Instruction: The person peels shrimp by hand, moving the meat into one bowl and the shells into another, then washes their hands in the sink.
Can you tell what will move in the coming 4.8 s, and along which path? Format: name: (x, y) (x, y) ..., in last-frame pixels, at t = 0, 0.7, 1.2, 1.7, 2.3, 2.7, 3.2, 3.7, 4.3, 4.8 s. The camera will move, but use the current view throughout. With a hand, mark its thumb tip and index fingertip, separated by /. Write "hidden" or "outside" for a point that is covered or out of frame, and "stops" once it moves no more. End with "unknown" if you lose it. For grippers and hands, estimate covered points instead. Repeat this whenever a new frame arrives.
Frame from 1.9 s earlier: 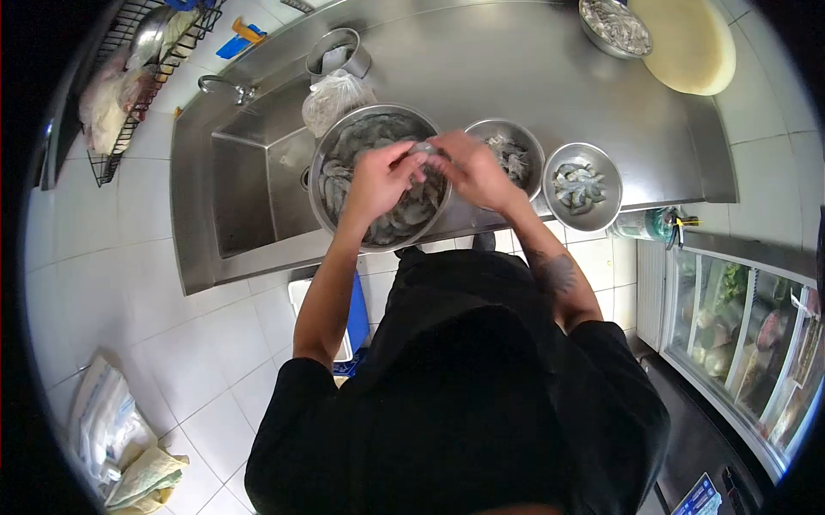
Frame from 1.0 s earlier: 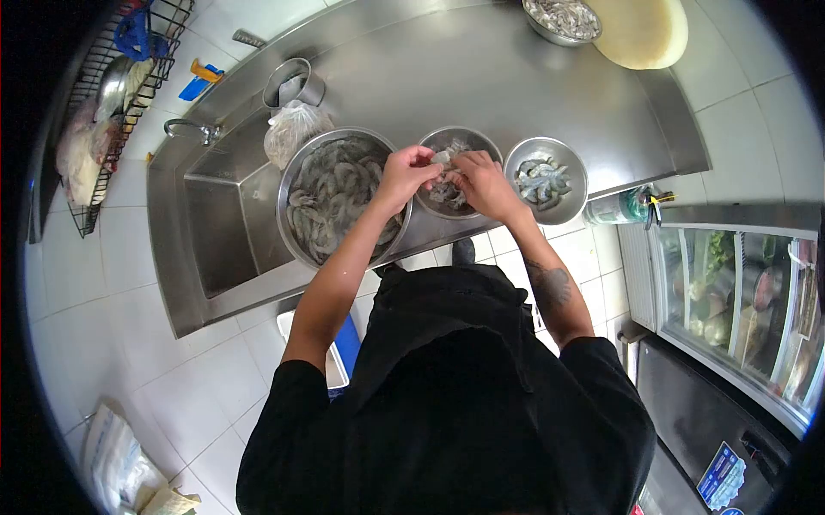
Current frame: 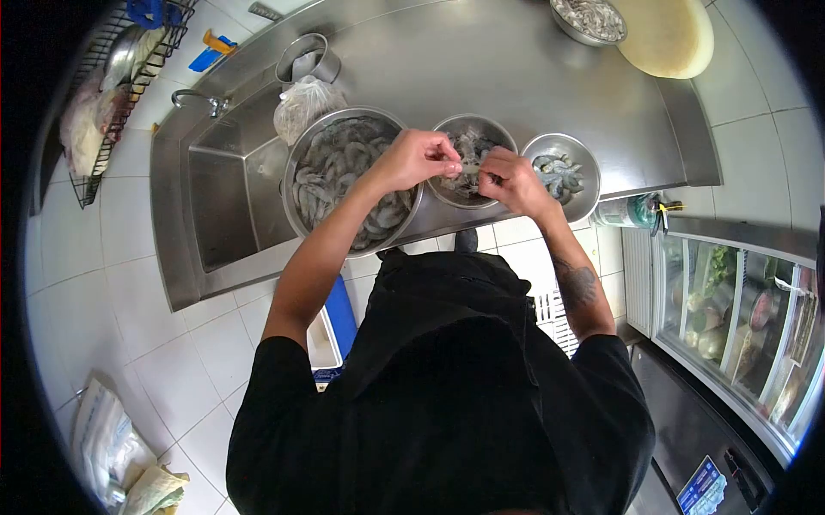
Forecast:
raw grey shrimp: (468, 167) (475, 157) (458, 166) (465, 180) (526, 187) (569, 171) hidden hidden hidden hidden
raw grey shrimp: hidden hidden hidden hidden hidden hidden (372, 197) (446, 134) (456, 142) (462, 161)
left hand: (458, 164)/(455, 161) (467, 158)/(462, 157) (455, 174)/(453, 163) (460, 187)/(452, 179) (457, 177)/(448, 166) (376, 175)/(370, 171) (379, 200)/(370, 193) (450, 134)/(441, 133) (461, 149)/(463, 141) (450, 158)/(442, 153)
right hand: (482, 180)/(487, 176) (510, 159)/(517, 160) (466, 153)/(466, 166) (469, 161)/(465, 172) (538, 174)/(533, 181) (572, 170)/(575, 162) (416, 187)/(412, 171) (453, 147)/(454, 133) (474, 152)/(478, 138) (481, 161)/(484, 162)

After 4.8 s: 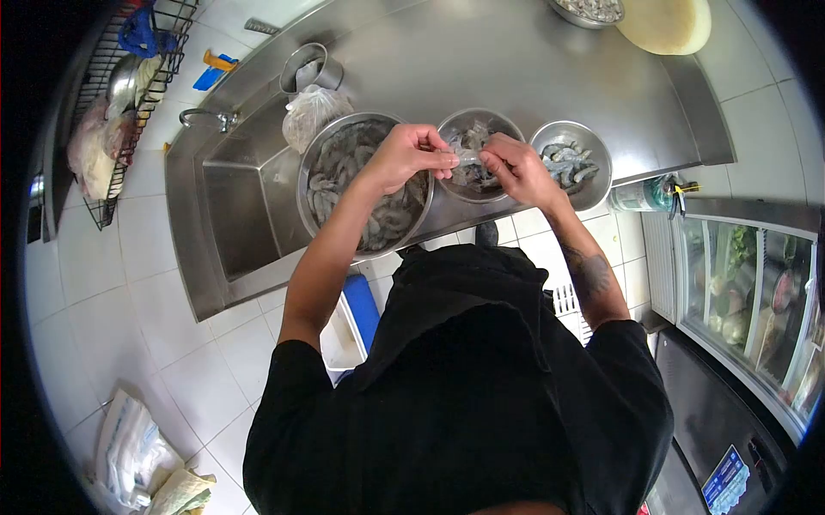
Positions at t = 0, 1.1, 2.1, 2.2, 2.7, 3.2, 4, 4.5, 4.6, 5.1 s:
raw grey shrimp: (465, 157) (437, 148) (465, 164) (462, 163) (461, 168) (475, 165) (511, 176) (585, 162) (559, 156) hidden
left hand: (453, 155)/(445, 150) (426, 158)/(420, 153) (444, 165)/(440, 160) (444, 167)/(440, 162) (466, 174)/(461, 158) (467, 181)/(468, 169) (468, 173)/(459, 165) (372, 194)/(369, 177) (373, 205)/(371, 190) (364, 167)/(361, 154)
right hand: (484, 156)/(488, 156) (538, 144)/(539, 145) (484, 144)/(481, 140) (491, 137)/(486, 127) (470, 147)/(470, 160) (476, 150)/(477, 164) (523, 162)/(520, 168) (587, 162)/(594, 150) (560, 158)/(564, 147) (381, 171)/(372, 155)

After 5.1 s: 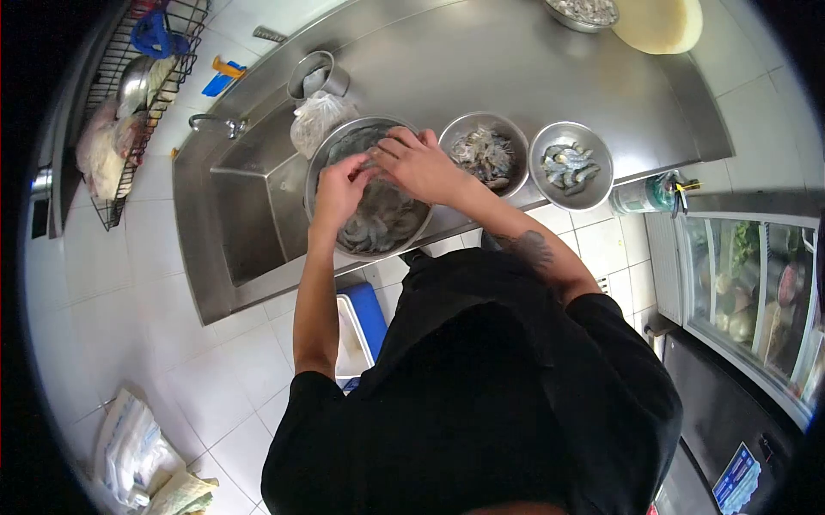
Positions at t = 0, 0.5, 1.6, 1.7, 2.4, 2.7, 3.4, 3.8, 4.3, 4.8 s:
raw grey shrimp: (369, 161) (461, 144) (456, 145) (461, 153) (467, 166) (442, 153) (473, 162) (474, 158) (553, 160) hidden
left hand: (372, 168)/(369, 154) (461, 145)/(456, 134) (464, 156)/(464, 133) (465, 157)/(470, 142) (454, 165)/(456, 159) (432, 156)/(433, 152) (469, 170)/(474, 159) (466, 168)/(456, 163) (451, 159)/(455, 133) (383, 202)/(374, 191)
right hand: (389, 171)/(380, 155) (464, 150)/(467, 147) (475, 166)/(476, 162) (475, 167)/(477, 165) (481, 172)/(487, 171) (512, 163)/(517, 166) (472, 150)/(470, 155) (477, 143)/(476, 153) (564, 152)/(562, 149) (503, 172)/(506, 163)

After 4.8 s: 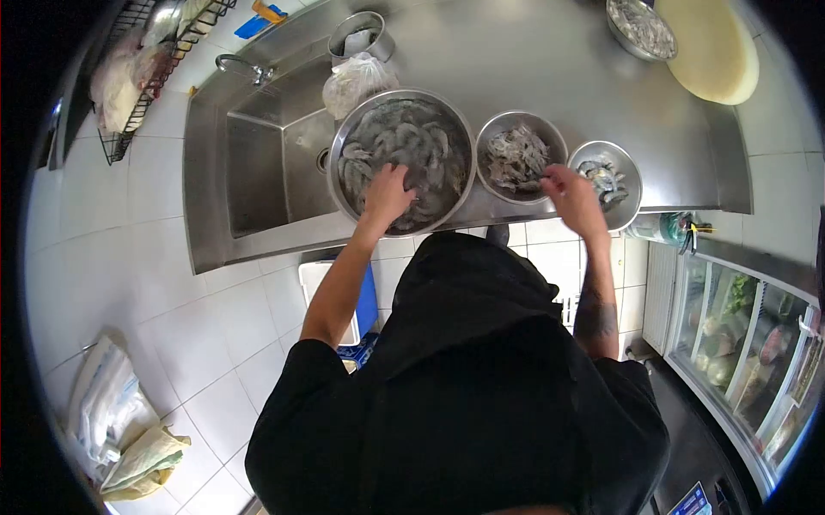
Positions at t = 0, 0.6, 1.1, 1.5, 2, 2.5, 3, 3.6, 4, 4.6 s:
raw grey shrimp: hidden (414, 175) (433, 134) (511, 140) (511, 144) (506, 154) (505, 159) (505, 156) (524, 167) (536, 166)
left hand: (412, 181)/(405, 167) (420, 176)/(413, 165) (430, 137)/(430, 124) (502, 135)/(494, 131) (511, 153)/(514, 137) (491, 153)/(490, 149) (487, 155)/(484, 148) (509, 165)/(507, 150) (517, 172)/(517, 161) (527, 172)/(530, 163)
right hand: (546, 180)/(549, 170) (434, 179)/(437, 165) (446, 144)/(442, 129) (515, 155)/(519, 146) (526, 156)/(526, 149) (523, 161)/(526, 160) (530, 158)/(530, 167) (514, 146)/(517, 157) (525, 150)/(524, 159) (539, 151)/(537, 164)

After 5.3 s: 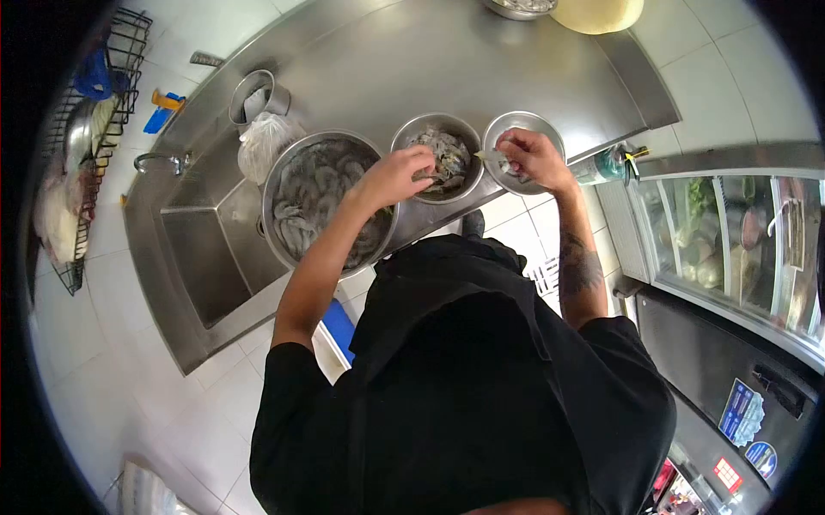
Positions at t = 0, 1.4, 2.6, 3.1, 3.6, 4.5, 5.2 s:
raw grey shrimp: hidden (323, 185) (409, 132) (422, 150) (424, 155) (407, 145) (403, 143)
left hand: (429, 175)/(426, 166) (303, 197)/(310, 195) (413, 133)/(414, 124) (402, 146)/(403, 144) (417, 143)/(427, 137) (402, 145)/(409, 136) (402, 150)/(406, 142)
right hand: (503, 142)/(501, 148) (334, 188)/(337, 188) (430, 141)/(432, 138) (439, 143)/(445, 158) (433, 154)/(441, 163) (435, 135)/(429, 140) (419, 145)/(415, 142)

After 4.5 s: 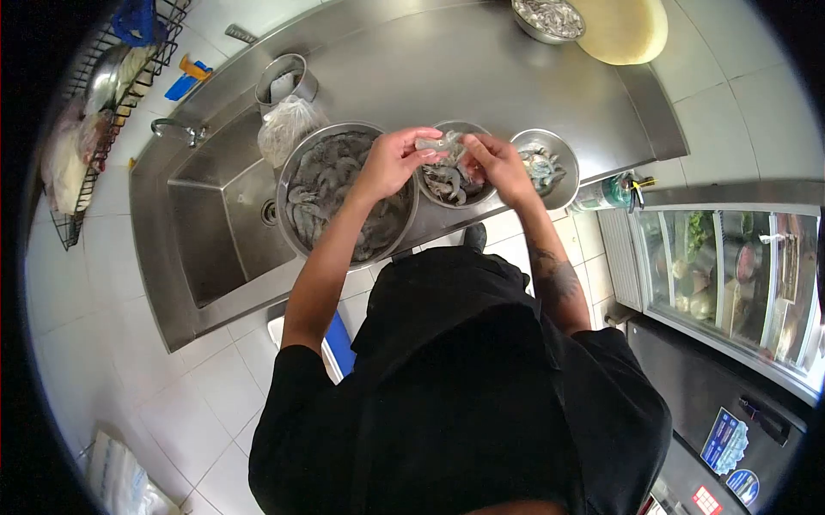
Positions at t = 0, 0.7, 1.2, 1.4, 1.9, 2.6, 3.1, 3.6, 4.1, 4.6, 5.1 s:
raw grey shrimp: (440, 144) (438, 141) (441, 162) (455, 160) (457, 160) (458, 166) (460, 174) (459, 171) (455, 166) (474, 159) (479, 163)
left hand: (437, 143)/(443, 136) (436, 147)/(439, 140) (449, 174)/(445, 157) (451, 167)/(451, 153) (452, 168)/(454, 150) (453, 169)/(454, 152) (453, 181)/(455, 170) (454, 177)/(459, 162) (458, 178)/(445, 166) (463, 173)/(452, 164) (467, 162)/(474, 156)
right hand: (467, 138)/(458, 143) (453, 145)/(449, 141) (455, 153)/(456, 157) (459, 150)/(459, 151) (459, 149)/(460, 148) (468, 146)/(466, 152) (463, 153)/(457, 160) (464, 163)/(453, 162) (469, 155)/(459, 157) (494, 144)/(485, 144) (487, 153)/(483, 153)

